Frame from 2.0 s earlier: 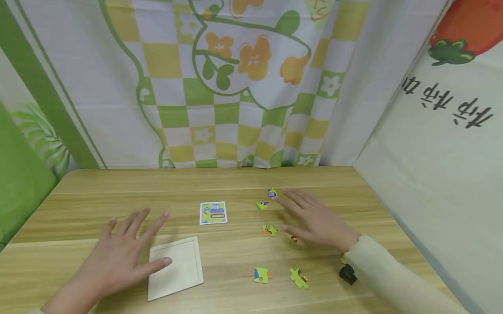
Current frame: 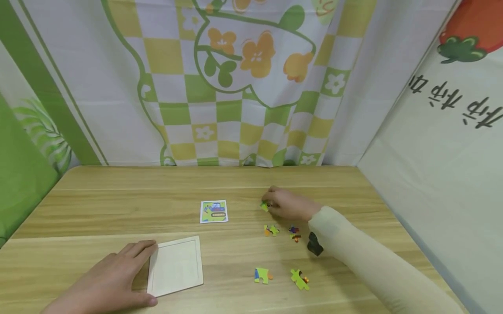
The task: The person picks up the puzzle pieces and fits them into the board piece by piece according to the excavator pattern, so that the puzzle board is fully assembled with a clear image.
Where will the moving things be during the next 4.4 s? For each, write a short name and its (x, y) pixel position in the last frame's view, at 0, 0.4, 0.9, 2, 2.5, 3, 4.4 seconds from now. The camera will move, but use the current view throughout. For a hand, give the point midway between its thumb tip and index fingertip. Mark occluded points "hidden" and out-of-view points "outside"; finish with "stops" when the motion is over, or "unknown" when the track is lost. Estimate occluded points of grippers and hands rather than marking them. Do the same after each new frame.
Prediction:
square wooden puzzle board: (175, 266) (178, 265) (184, 262) (223, 258) (226, 260) (226, 261) (226, 257)
green corner puzzle piece with yellow circle: (266, 207) (266, 209) (263, 209) (225, 240) (213, 245) stops
left hand: (163, 271) (165, 271) (173, 267) (211, 258) stops
right hand: (268, 204) (270, 205) (268, 208) (232, 237) (223, 242) (219, 242) (262, 198)

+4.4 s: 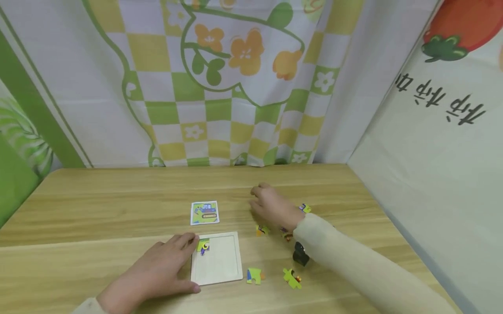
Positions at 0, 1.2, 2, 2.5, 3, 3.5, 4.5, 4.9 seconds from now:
green puzzle piece with blue cab window: hidden (266, 189) (266, 190) (267, 186) (250, 202) (226, 230) (215, 243) (216, 245)
right hand: (253, 198) (271, 194) (271, 193) (270, 188) (255, 204) (233, 229) (221, 243) (221, 245)

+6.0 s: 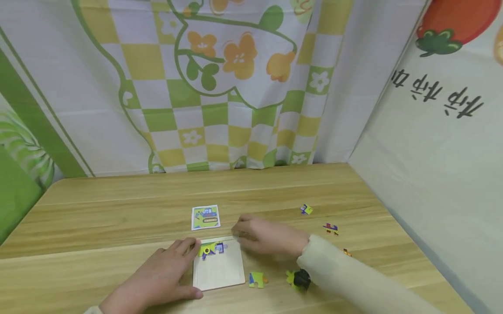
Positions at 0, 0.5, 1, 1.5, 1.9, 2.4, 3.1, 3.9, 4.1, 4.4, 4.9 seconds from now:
green and blue corner puzzle piece: (307, 209) (307, 209) (306, 209) (305, 209) (306, 209) (307, 203) (298, 206) (258, 224) (250, 226) (238, 237) (229, 247)
right hand: (240, 235) (275, 216) (307, 208) (310, 211) (310, 210) (311, 204) (302, 206) (263, 224) (255, 228) (244, 236) (236, 243)

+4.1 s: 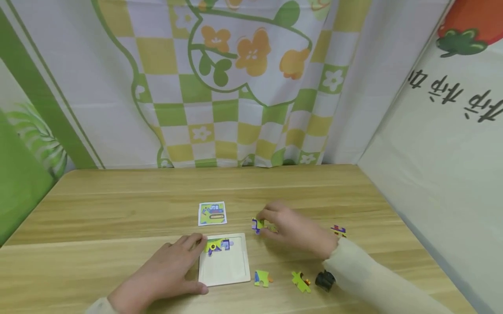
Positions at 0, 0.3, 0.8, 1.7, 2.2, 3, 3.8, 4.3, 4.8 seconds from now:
green and blue corner puzzle piece: (258, 225) (245, 235) (236, 244) stops
right hand: (262, 227) (251, 235) (242, 242) (240, 244) (242, 243) (278, 232) (273, 232) (274, 232) (277, 228)

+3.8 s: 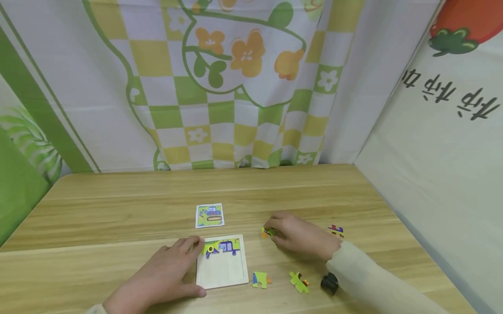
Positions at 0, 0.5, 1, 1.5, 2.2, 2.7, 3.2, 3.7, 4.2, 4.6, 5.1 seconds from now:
square wooden puzzle board: (222, 262) (222, 262) (222, 262) (222, 262) (222, 262) (221, 264) (216, 272) (212, 274) stops
green puzzle piece with orange tip: (268, 232) (268, 232) (269, 228) (265, 230) (238, 246) (219, 255) (209, 259) (206, 262) stops
right hand: (271, 233) (271, 232) (274, 228) (270, 231) (242, 244) (225, 252) (215, 258) (214, 260) stops

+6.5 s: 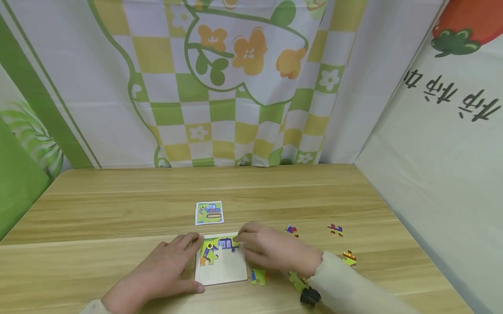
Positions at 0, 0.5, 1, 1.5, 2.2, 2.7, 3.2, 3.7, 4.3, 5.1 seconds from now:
purple, red and green puzzle piece: (292, 231) (292, 232) (292, 234) (292, 234) (291, 234) (295, 226) (284, 231) (263, 237) (236, 248) (220, 259)
right hand: (242, 245) (276, 234) (296, 232) (294, 232) (295, 232) (298, 226) (288, 231) (267, 236) (239, 245) (226, 255)

